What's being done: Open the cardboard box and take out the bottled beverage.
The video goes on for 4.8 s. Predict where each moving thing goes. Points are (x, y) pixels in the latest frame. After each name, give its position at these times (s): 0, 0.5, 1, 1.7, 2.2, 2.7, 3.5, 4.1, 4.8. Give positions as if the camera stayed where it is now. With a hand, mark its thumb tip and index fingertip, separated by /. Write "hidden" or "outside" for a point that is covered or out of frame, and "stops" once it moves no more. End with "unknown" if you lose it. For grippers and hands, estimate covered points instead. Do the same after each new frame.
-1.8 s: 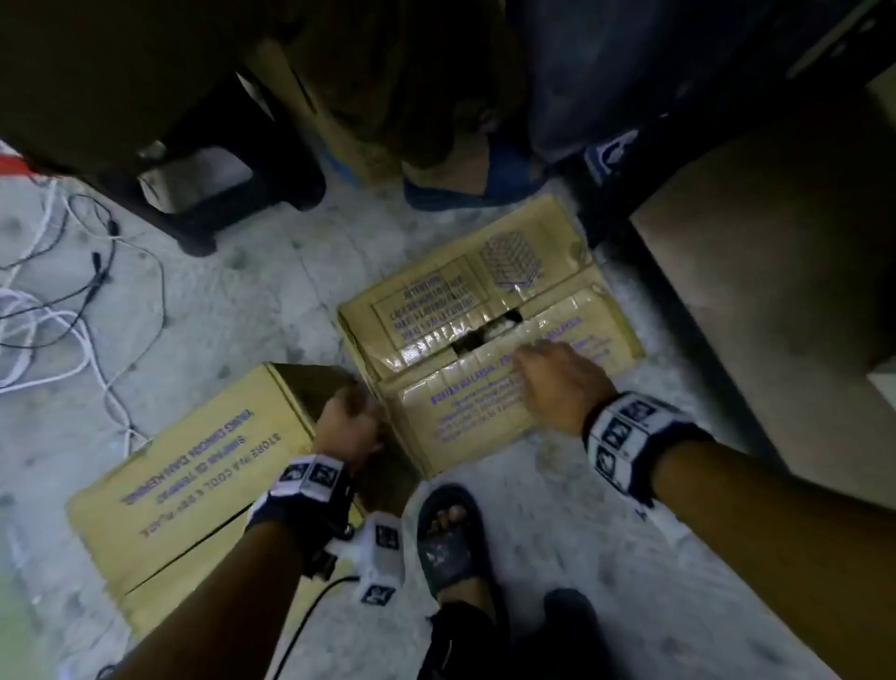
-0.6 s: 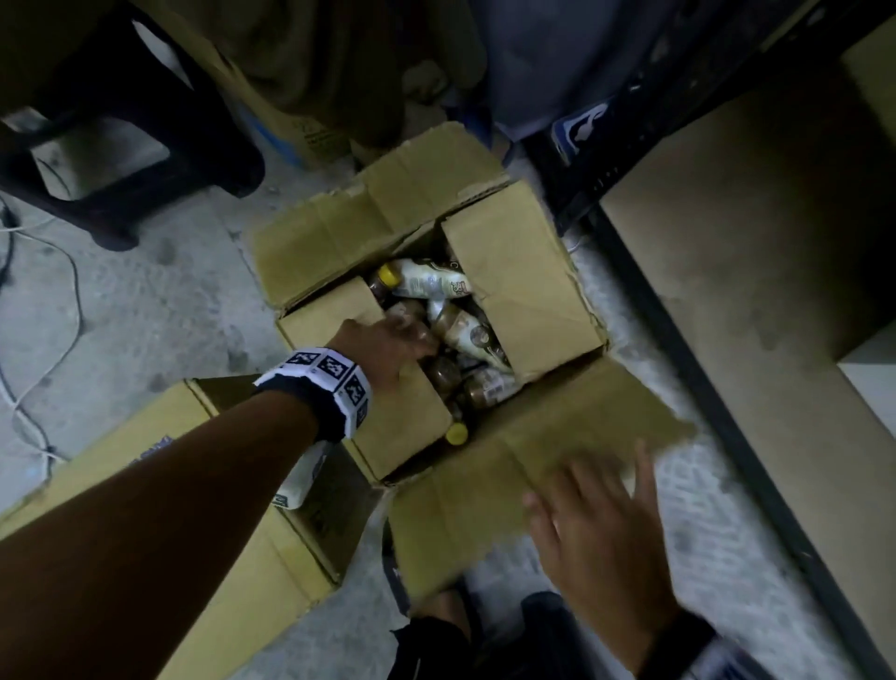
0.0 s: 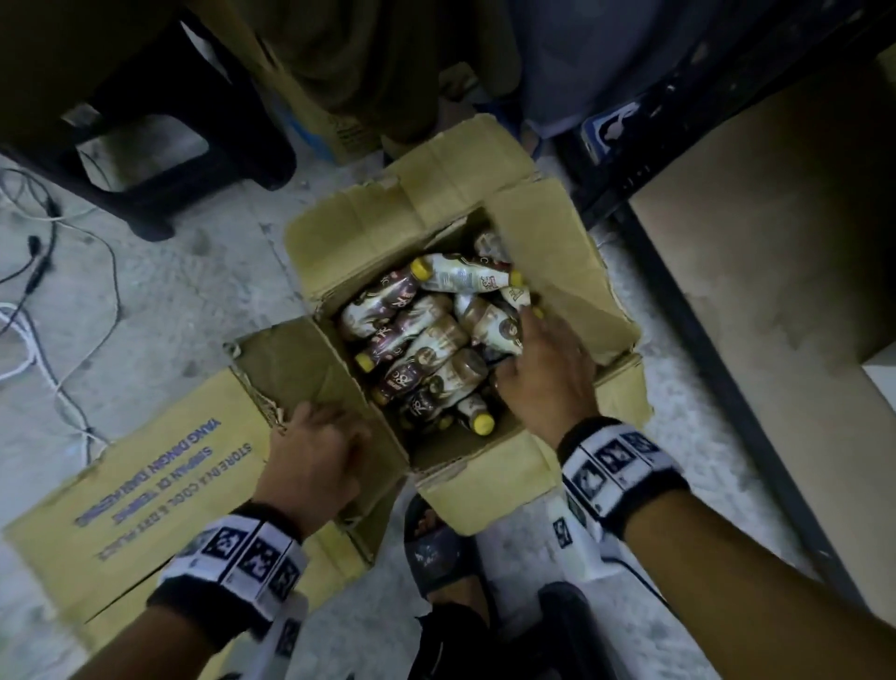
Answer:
cardboard box of bottles: (448, 344) (457, 339) (490, 365) (565, 449) (589, 471) (616, 504) outside outside outside
left hand: (345, 465)/(363, 442) (360, 419)/(355, 403) (425, 463)/(407, 418) (418, 435)/(397, 355) (419, 384)/(397, 326) (456, 360)/(450, 364) (743, 476)/(769, 494) (700, 525)/(713, 540) (753, 552)/(744, 530)
right hand: (507, 358)/(525, 305) (593, 318)/(633, 262) (628, 356)/(631, 350) (618, 506)/(659, 518) (644, 505)/(651, 480) (631, 543)/(635, 531) outside outside outside

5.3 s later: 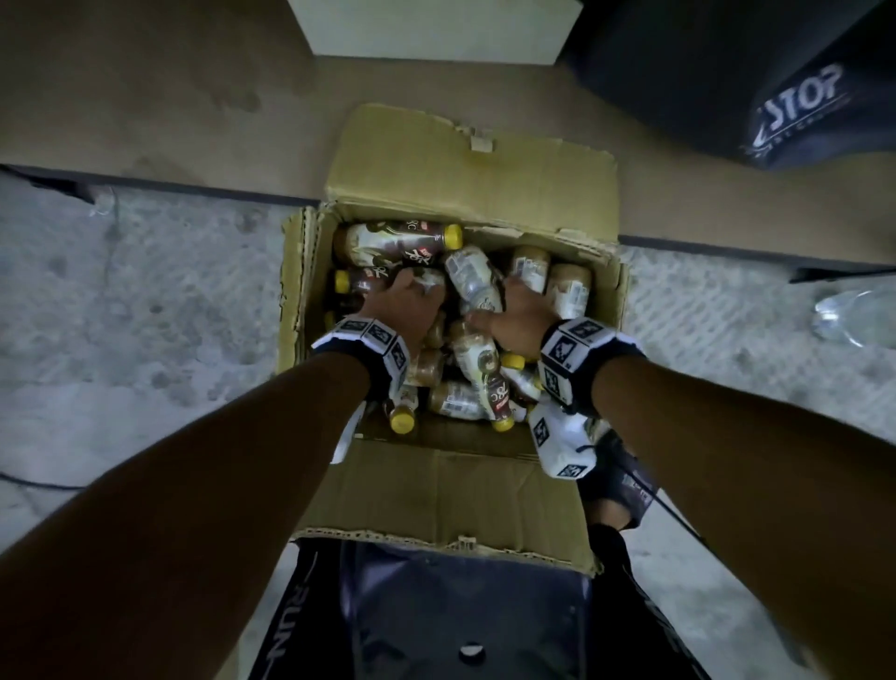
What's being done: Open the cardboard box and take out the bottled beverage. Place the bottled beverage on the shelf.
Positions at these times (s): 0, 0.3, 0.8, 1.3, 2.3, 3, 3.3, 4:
brown-label yellow-cap bottle: (424, 328) (412, 334) (344, 409) hidden hidden hidden hidden hidden
white-label yellow-cap bottle: (475, 280) (487, 344) (565, 537) hidden hidden hidden hidden hidden
left hand: (425, 338)/(429, 295) (415, 341)/(423, 311) (320, 439)/(283, 469) unknown
right hand: (465, 310)/(493, 285) (478, 369)/(490, 370) (545, 544)/(560, 546) unknown

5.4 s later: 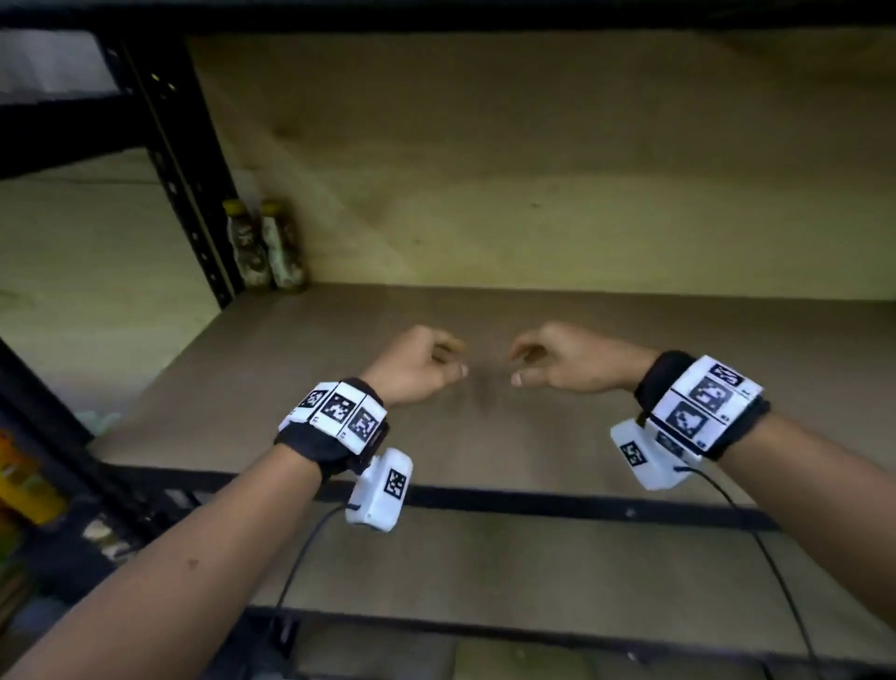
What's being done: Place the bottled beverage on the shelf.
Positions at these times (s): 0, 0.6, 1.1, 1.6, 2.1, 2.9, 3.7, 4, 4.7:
white-label yellow-cap bottle: hidden outside outside outside outside outside (517, 443) (484, 408) (452, 316)
brown-label yellow-cap bottle: hidden outside outside outside outside outside (588, 434) (540, 411) (487, 316)
left hand: (467, 371)/(463, 356) outside outside unknown
right hand: (507, 379)/(507, 359) outside outside outside outside outside (581, 375)/(582, 375) (525, 377)/(529, 357) (460, 299)/(456, 286)

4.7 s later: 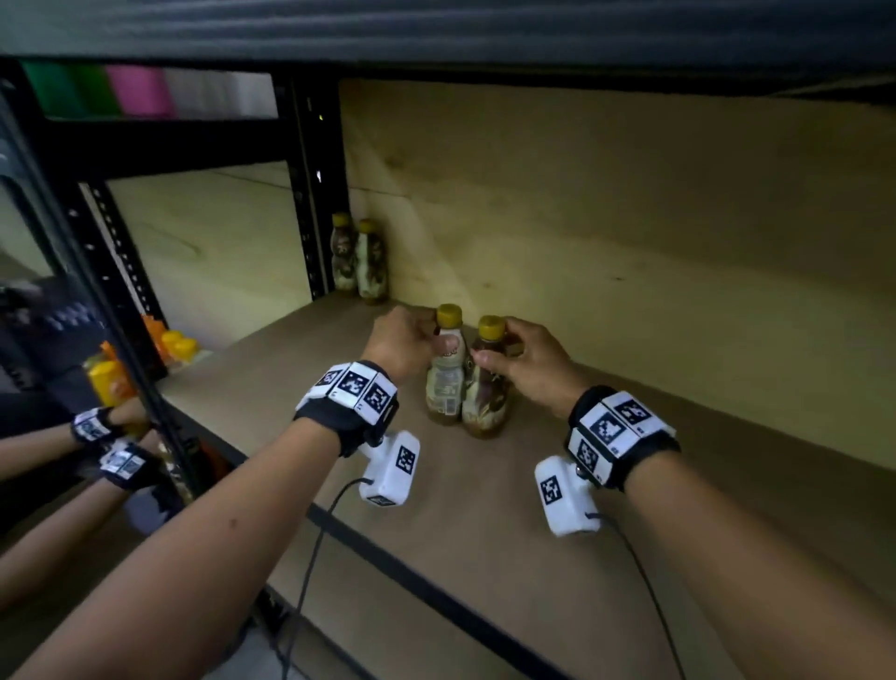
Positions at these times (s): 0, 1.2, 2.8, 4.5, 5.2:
white-label yellow-cap bottle: (447, 366) (402, 269) (392, 272) stops
brown-label yellow-cap bottle: (487, 379) (429, 286) (418, 273) stops
left hand: (458, 340)/(449, 336) (391, 245)/(393, 243) outside outside outside
right hand: (472, 352)/(477, 337) (399, 254)/(410, 250) outside outside outside

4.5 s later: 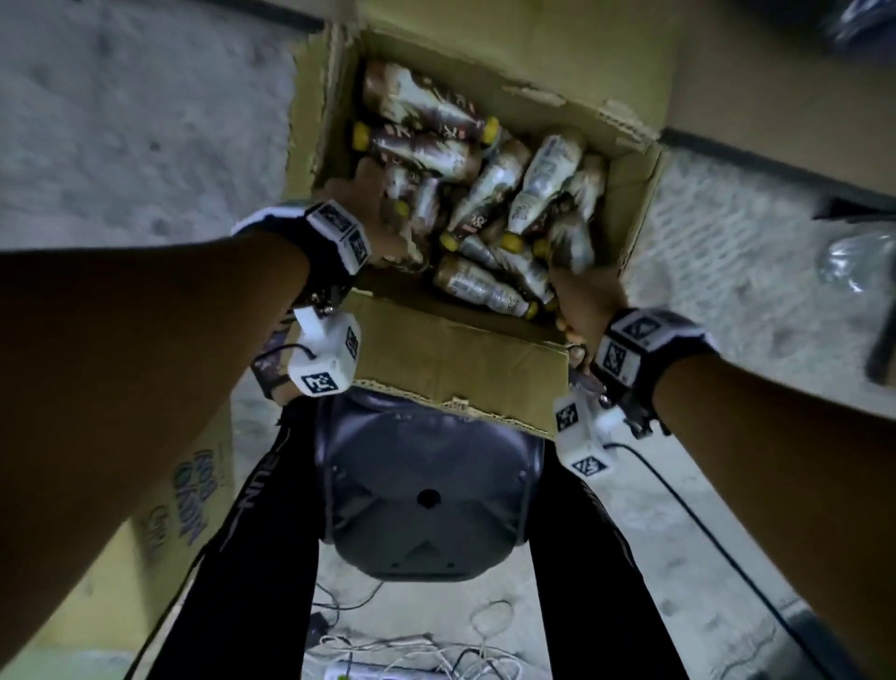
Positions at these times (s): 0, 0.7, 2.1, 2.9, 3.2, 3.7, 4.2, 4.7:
brown-label yellow-cap bottle: (399, 241) (321, 536) hidden hidden hidden hidden hidden hidden
right hand: (543, 264)/(558, 293) outside/(498, 657) unknown

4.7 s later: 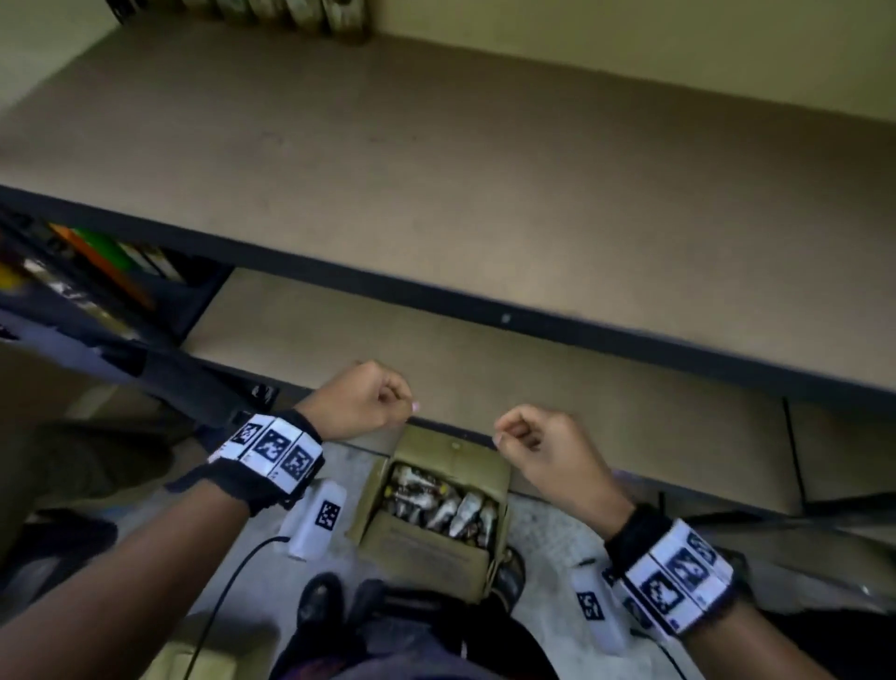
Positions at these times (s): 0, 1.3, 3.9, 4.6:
cardboard box of bottles: (437, 512) (432, 512) (414, 548) (414, 548)
left hand: (418, 408)/(408, 420) (384, 553)/(386, 547) unknown
right hand: (496, 437)/(496, 440) (467, 569)/(472, 564) unknown

